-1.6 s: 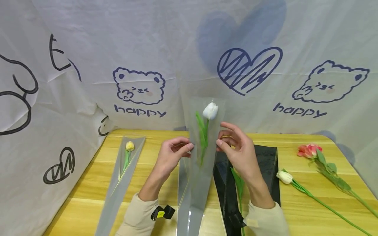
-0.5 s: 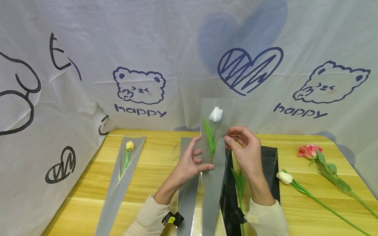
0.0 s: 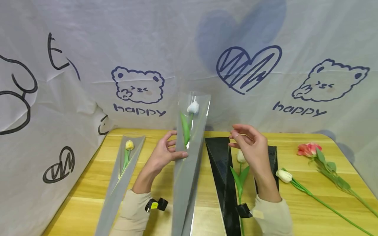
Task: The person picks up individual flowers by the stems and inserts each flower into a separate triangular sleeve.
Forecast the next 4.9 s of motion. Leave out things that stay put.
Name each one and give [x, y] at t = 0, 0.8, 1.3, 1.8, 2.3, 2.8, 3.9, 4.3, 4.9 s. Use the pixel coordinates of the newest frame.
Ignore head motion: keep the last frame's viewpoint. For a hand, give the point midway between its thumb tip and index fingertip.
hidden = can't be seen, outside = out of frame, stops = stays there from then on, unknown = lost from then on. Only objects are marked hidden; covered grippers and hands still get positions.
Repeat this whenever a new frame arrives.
light blue tulip: [188, 128] [160, 149] stops
gray triangular sleeve: [187, 161] [154, 184] [156, 176] stops
gray triangular sleeve: [193, 193] [193, 193] [193, 193] [193, 193] [191, 184] [186, 185] [194, 177] [192, 180] [183, 182]
cream tulip: [240, 188] [240, 188] [240, 188] [240, 188] [241, 188] [240, 188] [244, 173] [249, 170] [252, 165]
left hand: [184, 144] [156, 160] [152, 156] [186, 165] [189, 170] [188, 172] [179, 140] [185, 147] [185, 148]
right hand: [229, 130] [235, 135] [239, 136] [237, 148] [240, 160] [238, 162] [240, 141] [244, 138] [249, 133]

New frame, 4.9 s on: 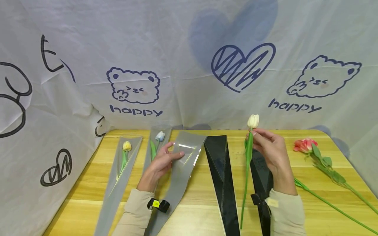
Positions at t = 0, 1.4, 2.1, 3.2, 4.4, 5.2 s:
gray triangular sleeve: [178, 180] [185, 176] [184, 179] stops
cream tulip: [248, 162] [254, 146] [260, 139] [271, 131] [263, 131] [245, 136]
left hand: [182, 147] [183, 141] [187, 150] [190, 153] [192, 154] [196, 156]
right hand: [246, 130] [265, 122] [277, 120] [292, 121] [279, 120] [260, 119]

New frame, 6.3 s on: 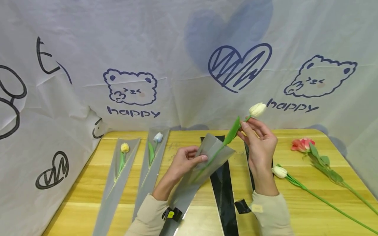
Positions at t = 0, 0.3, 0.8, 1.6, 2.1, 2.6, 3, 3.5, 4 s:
gray triangular sleeve: [194, 178] [199, 178] [212, 170] [207, 170] [207, 170] [206, 171] [205, 170] [205, 170] [205, 165]
cream tulip: [227, 142] [228, 142] [233, 141] [223, 147] [222, 148] [221, 151] [215, 155] [215, 154] [211, 150]
left hand: [204, 154] [211, 153] [221, 147] [217, 146] [217, 145] [216, 147] [216, 146] [215, 145] [209, 141]
right hand: [240, 120] [241, 120] [243, 120] [231, 129] [231, 129] [230, 132] [223, 136] [227, 137] [235, 131]

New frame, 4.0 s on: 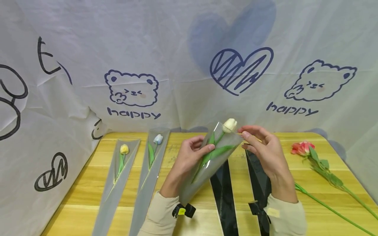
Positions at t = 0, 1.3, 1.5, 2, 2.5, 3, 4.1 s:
gray triangular sleeve: [206, 167] [214, 166] [216, 161] [213, 153] [215, 149] [212, 156] [186, 182]
cream tulip: [211, 152] [210, 141] [211, 135] [212, 134] [213, 134] [212, 134] [187, 161]
left hand: [210, 143] [197, 135] [198, 137] [198, 138] [205, 144] [207, 151] [178, 166]
right hand: [236, 133] [220, 141] [222, 139] [222, 135] [224, 134] [228, 133] [256, 136]

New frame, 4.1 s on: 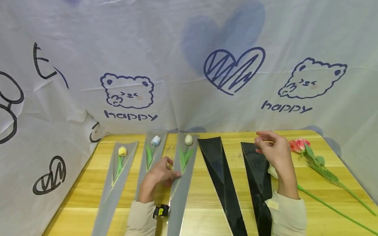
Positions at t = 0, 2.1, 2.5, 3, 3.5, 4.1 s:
gray triangular sleeve: [182, 181] [180, 162] stops
black triangular sleeve: [221, 181] [212, 174] [212, 175] [217, 173] [216, 175] [208, 173]
cream tulip: [305, 191] [305, 191] [304, 176] [295, 146] [288, 124] [287, 120]
left hand: [175, 166] [201, 159] [205, 154] [208, 151] stops
right hand: [252, 135] [300, 187] [298, 174] [286, 143] [281, 124] [279, 121]

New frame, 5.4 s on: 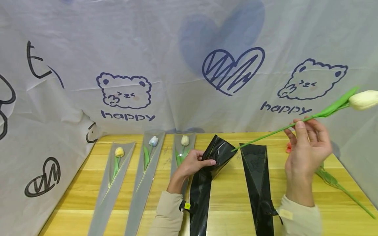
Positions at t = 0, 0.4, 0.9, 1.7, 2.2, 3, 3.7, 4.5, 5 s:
black triangular sleeve: [203, 178] [203, 179] [206, 179] [207, 176] [206, 176] [206, 176] [207, 176] [214, 172] [215, 172]
cream tulip: [308, 119] [291, 118] [263, 123] [241, 135] [236, 141] [236, 141] [238, 144] [232, 148] [231, 151]
left hand: [211, 161] [213, 161] [216, 160] [218, 156] [219, 157] [219, 158] [221, 161] [228, 153] [228, 153]
right hand: [294, 119] [275, 120] [254, 125] [237, 135] [233, 141] [247, 127] [247, 127] [240, 132] [240, 135]

